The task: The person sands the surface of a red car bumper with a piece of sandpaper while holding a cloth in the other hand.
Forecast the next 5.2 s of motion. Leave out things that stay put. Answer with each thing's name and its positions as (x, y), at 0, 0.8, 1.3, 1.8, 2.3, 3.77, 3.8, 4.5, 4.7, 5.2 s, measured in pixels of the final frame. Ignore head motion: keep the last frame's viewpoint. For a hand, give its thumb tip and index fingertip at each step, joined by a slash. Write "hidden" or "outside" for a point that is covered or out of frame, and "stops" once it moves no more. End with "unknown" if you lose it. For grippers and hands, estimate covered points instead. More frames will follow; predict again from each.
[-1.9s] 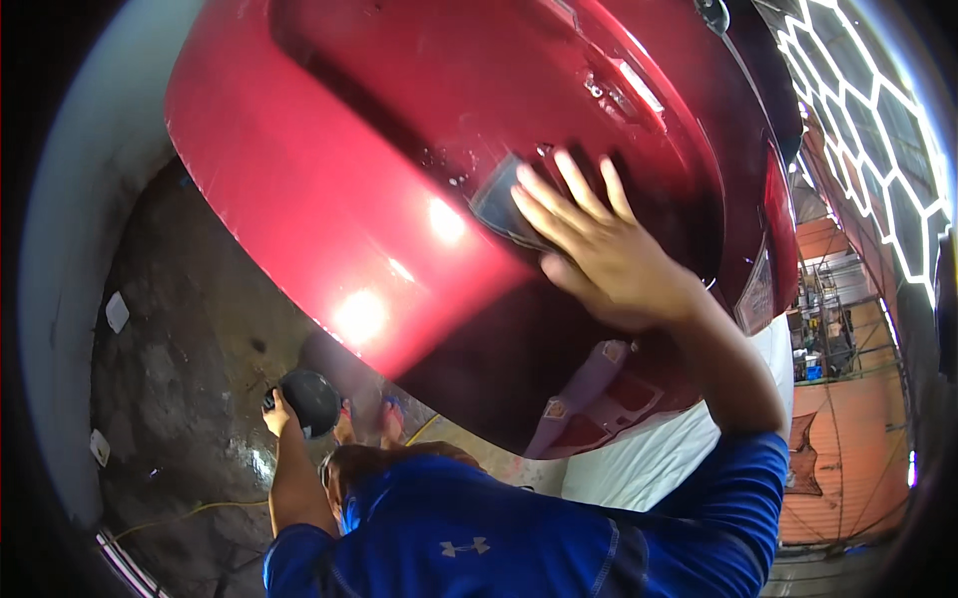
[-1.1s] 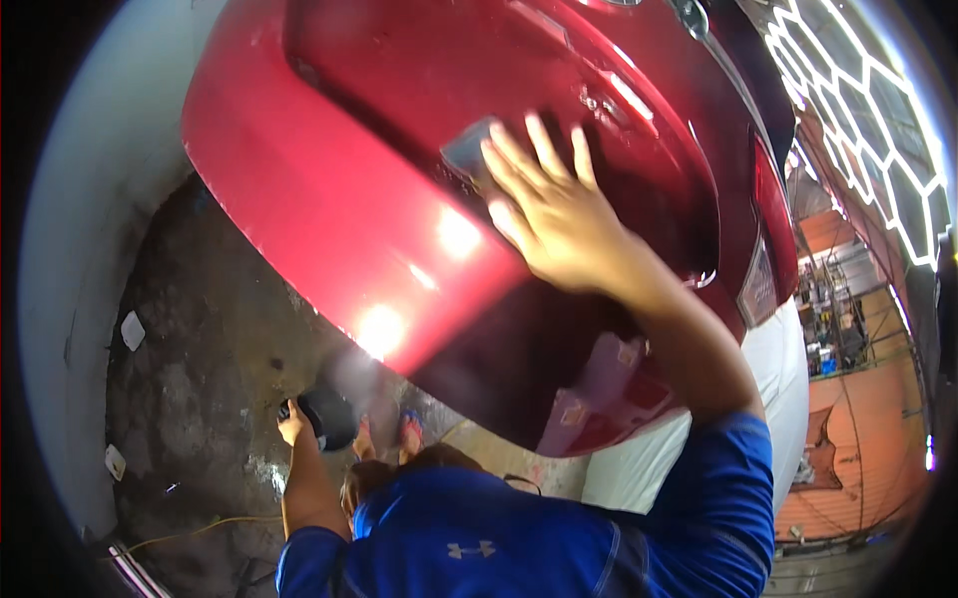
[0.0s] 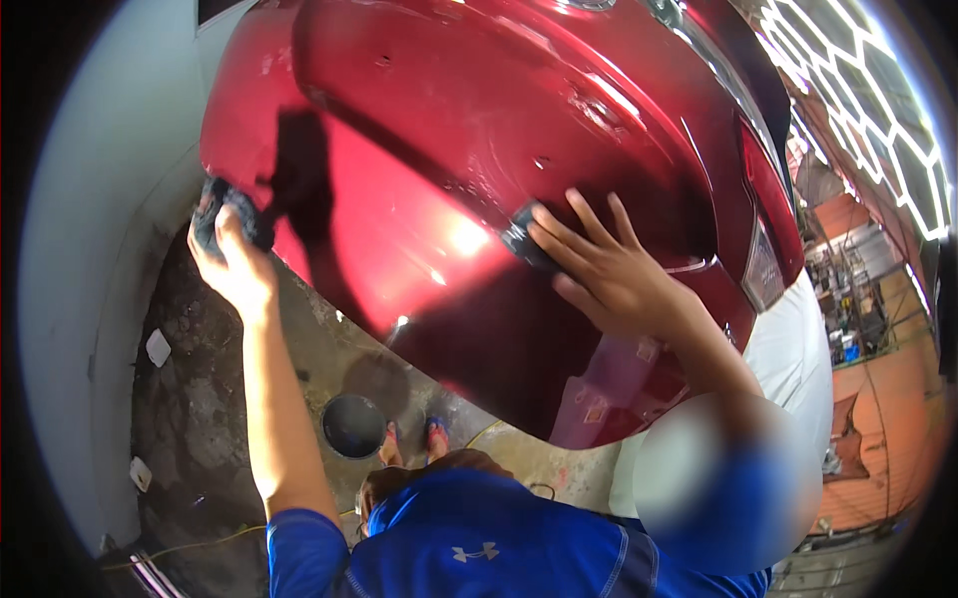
dark gray sandpaper: (531, 236) (740, 300) (598, 212) (542, 207) (589, 231) hidden hidden (541, 137) (601, 148) (550, 120)
dark cloth: (232, 217) (344, 129) (394, 295) (394, 299) (393, 303) (480, 409) (482, 409) (415, 303) (403, 301) (414, 303)
left hand: (231, 213)/(219, 202) (398, 103)/(352, 102) (423, 284)/(376, 257) (409, 302)/(367, 272) (419, 309)/(372, 274) (541, 319)/(531, 318) (539, 314)/(535, 315) (391, 293)/(380, 271) (386, 291)/(372, 270) (399, 296)/(385, 273)
right hand: (541, 275)/(526, 218) (765, 342)/(743, 301) (622, 243)/(594, 198) (587, 260)/(555, 208) (615, 270)/(582, 215) (573, 378)/(535, 353) (575, 373)/(535, 348) (558, 175)/(531, 138) (616, 150)/(588, 99) (571, 175)/(538, 141)

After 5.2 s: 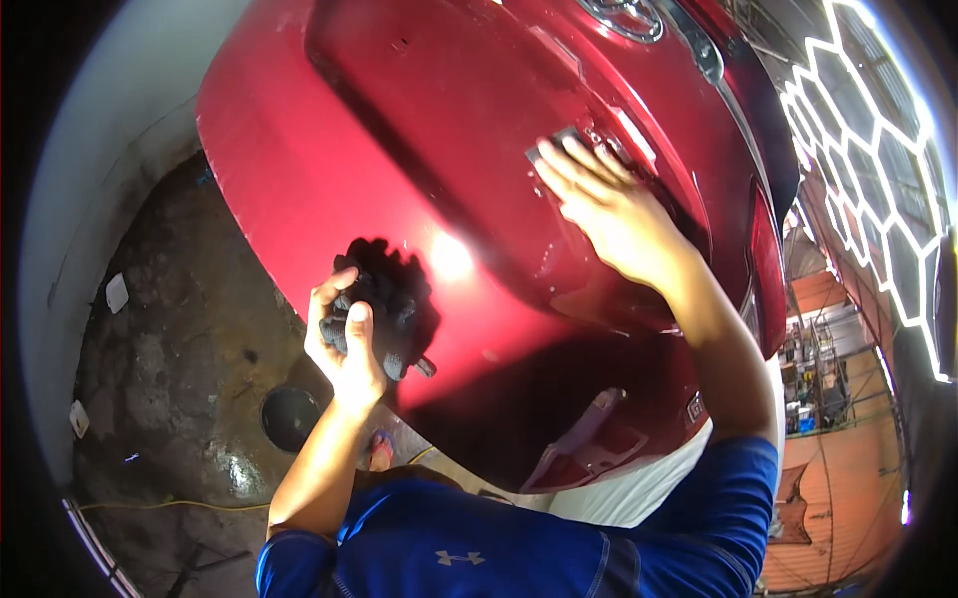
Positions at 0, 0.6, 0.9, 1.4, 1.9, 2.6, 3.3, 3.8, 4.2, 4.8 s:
dark gray sandpaper: (557, 148) (584, 180) (580, 178) (611, 267) (559, 189) (477, 165) (595, 370) (531, 439) (485, 485) (242, 520)
dark cloth: (374, 314) (366, 315) (364, 315) (374, 314) (378, 317) (372, 312) (399, 376) (452, 480) (430, 533) (227, 572)
left hand: (360, 303)/(349, 275) (358, 310)/(345, 279) (357, 316)/(345, 285) (366, 314)/(354, 281) (371, 319)/(359, 286) (371, 322)/(360, 290) (433, 351)/(433, 349) (490, 452)/(467, 437) (428, 503)/(438, 484) (219, 533)/(210, 516)
right hand: (566, 210)/(539, 167) (587, 238)/(562, 190) (578, 246)/(562, 194) (633, 284)/(628, 228) (571, 209)/(557, 157) (509, 212)/(499, 167) (585, 372)/(604, 348) (527, 445)/(540, 420) (492, 495)/(488, 469) (243, 520)/(232, 504)

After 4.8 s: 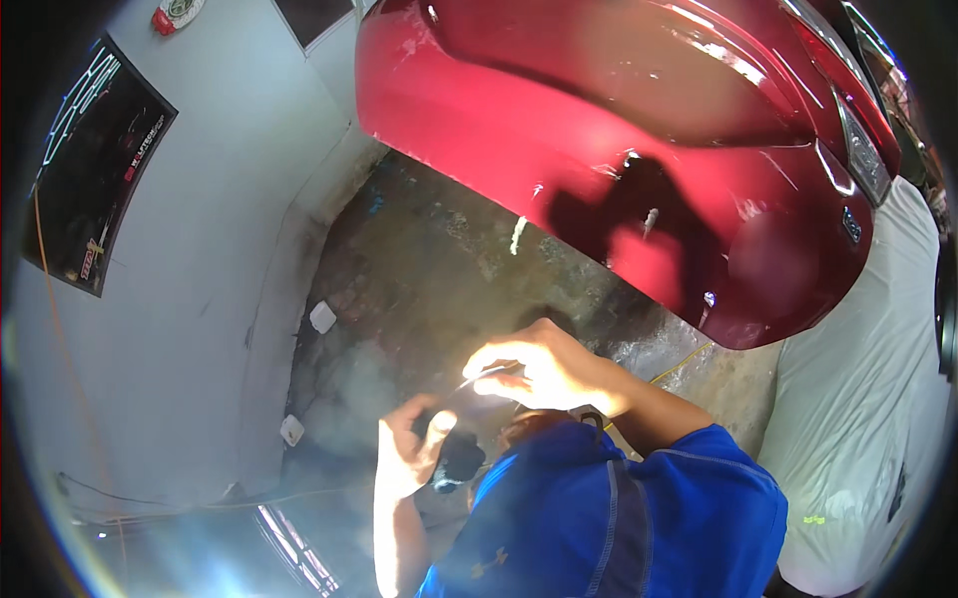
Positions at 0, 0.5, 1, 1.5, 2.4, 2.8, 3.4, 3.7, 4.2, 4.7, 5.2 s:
dark gray sandpaper: (482, 383) (444, 299) (443, 178) (539, 202) (688, 267) (753, 159) (775, 189) (687, 166) (762, 131) (703, 88) (668, 87)
dark cloth: (454, 456) (398, 342) (393, 181) (614, 21) (814, 147) (604, 62) (519, 52) (505, 44) (513, 46) (511, 43) (501, 33)
left hand: (455, 409)/(445, 408) (416, 313)/(408, 312) (424, 165)/(414, 176) (607, 56)/(646, 19) (810, 174)/(816, 149) (610, 79)/(622, 59) (522, 79)/(531, 44) (502, 96)/(526, 43) (516, 98)/(536, 45) (522, 98)/(542, 47) (572, 69)/(581, 35)
right hand: (483, 383)/(474, 368) (438, 293)/(438, 280) (462, 223)/(436, 173) (532, 212)/(547, 214) (688, 261)/(722, 240) (747, 202)/(753, 163) (765, 227)/(772, 178) (685, 182)/(723, 162) (728, 135)/(762, 134) (711, 108)/(732, 92) (687, 88)/(679, 83)

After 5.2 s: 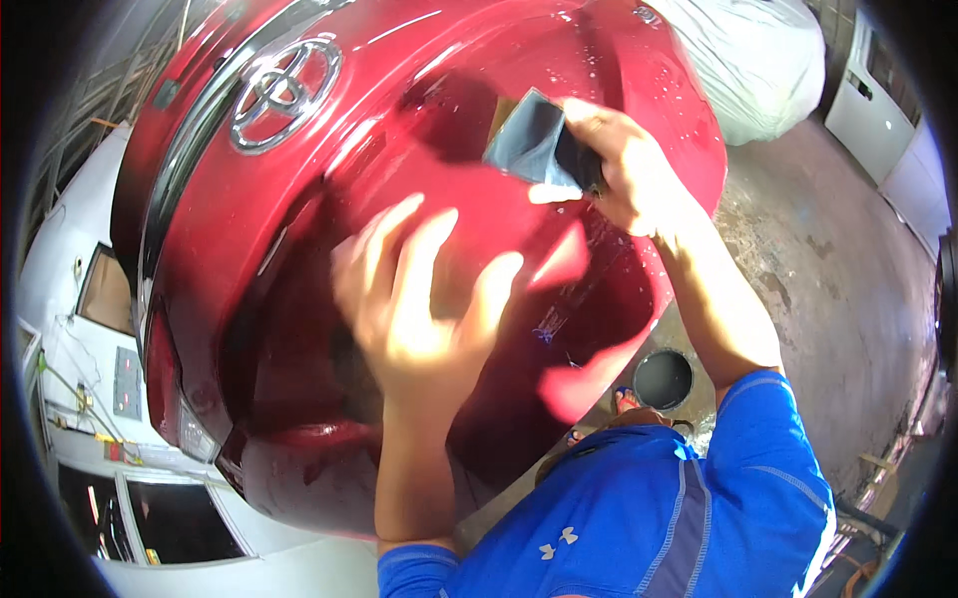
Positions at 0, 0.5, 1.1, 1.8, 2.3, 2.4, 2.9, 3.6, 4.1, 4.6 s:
dark gray sandpaper: (539, 145) (559, 274) (503, 98) (470, 121) (524, 82) (523, 84) (550, 123) (540, 321) (518, 316) (558, 136)
left hand: (493, 259)/(441, 227) (449, 233)/(439, 216) (463, 310)/(431, 297) (462, 307)/(433, 301) (453, 308)/(428, 305) (458, 306)/(433, 303) (464, 304)/(437, 304) (528, 299)/(517, 277) (507, 282)/(512, 289) (553, 282)/(530, 253)
right hand: (562, 120)/(529, 130) (599, 251)/(540, 206) (506, 127)/(493, 105) (496, 155)/(478, 139) (532, 114)/(506, 96) (546, 102)/(520, 87) (561, 164)/(550, 120) (577, 316)/(546, 279) (548, 357)/(495, 351) (580, 163)/(560, 129)

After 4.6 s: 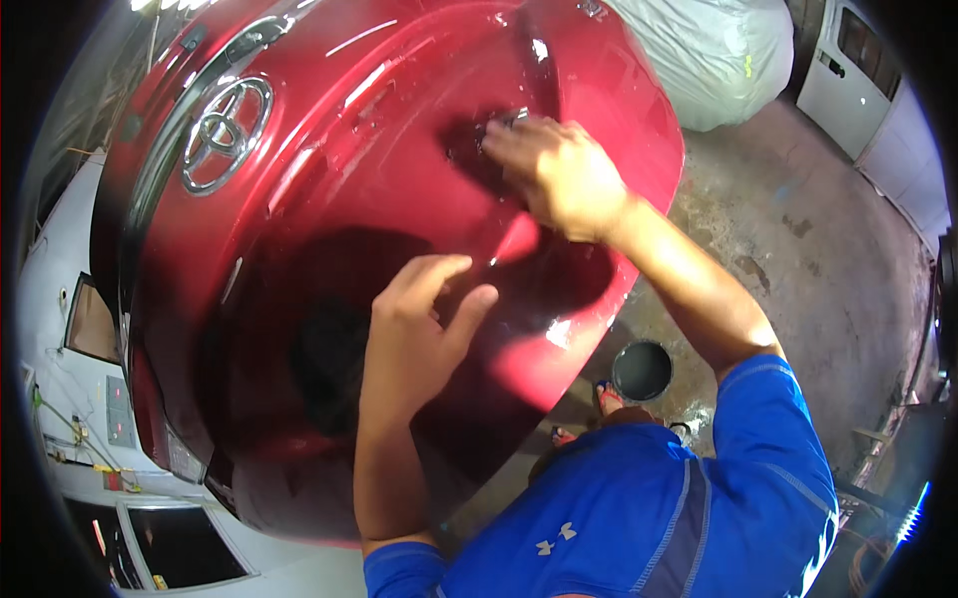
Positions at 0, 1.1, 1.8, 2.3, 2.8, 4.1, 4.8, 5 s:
dark gray sandpaper: (500, 142) (611, 301) (637, 296) (573, 344) (586, 287) (515, 205) (616, 306) (587, 257)
dark cloth: (335, 366) (335, 366) (335, 366) (335, 366) (335, 366) (354, 356) (380, 322) (380, 322)
left hand: (495, 291)/(472, 264) (563, 200)/(520, 112) (532, 290)/(535, 207) (532, 325)/(552, 297) (558, 308)/(572, 318) (428, 389)/(356, 351) (424, 338)/(383, 310) (479, 310)/(442, 273)
right hand: (524, 167)/(502, 134) (627, 306)/(611, 276) (643, 331)/(646, 300) (594, 405)/(580, 330) (571, 396)/(581, 268) (544, 251)/(521, 230) (600, 316)/(608, 281) (559, 265)/(576, 235)

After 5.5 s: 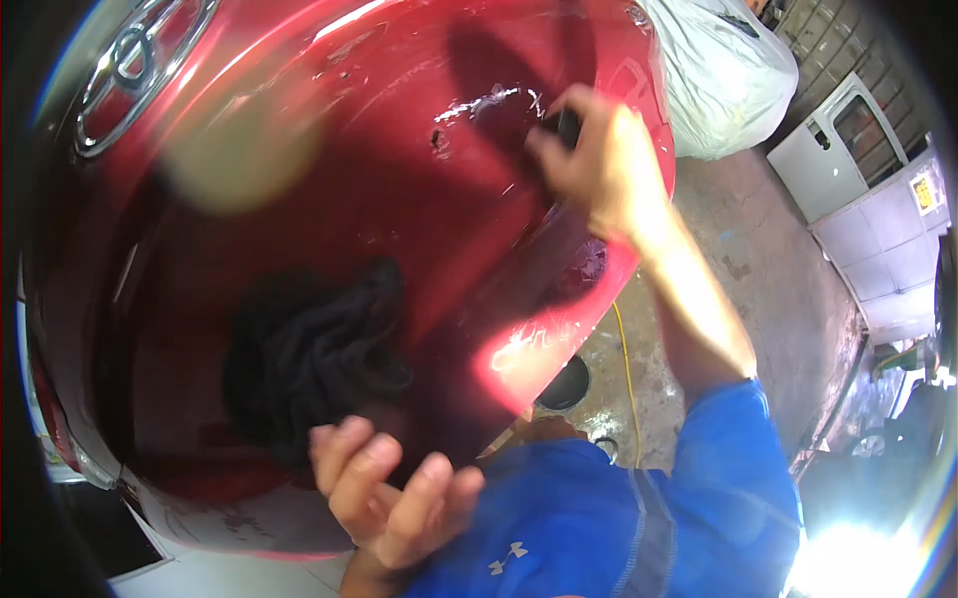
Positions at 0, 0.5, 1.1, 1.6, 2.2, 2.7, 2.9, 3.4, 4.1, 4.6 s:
dark gray sandpaper: (567, 129) (580, 178) (518, 225) (565, 195) (606, 14) (570, 93) (622, 8) (625, 350) (570, 563) (548, 545)
dark cloth: (317, 362) (317, 362) (317, 362) (317, 362) (317, 362) (317, 362) (349, 346) (640, 134) (560, 387) (549, 385)
left hand: (477, 469)/(439, 451) outside outside outside (460, 571)/(420, 524) (417, 367)/(346, 311) (458, 320)/(410, 261) (669, 150)/(664, 121) (560, 386)/(556, 377) (548, 392)/(548, 385)
right hand: (533, 136)/(555, 125) (521, 204)/(543, 201) (514, 196)/(538, 194) (525, 208)/(549, 210) (579, 35)/(610, 31) (547, 95)/(572, 82) (584, 23)/(611, 16) (632, 331)/(630, 338) (577, 551)/(572, 560) (550, 538)/(552, 545)

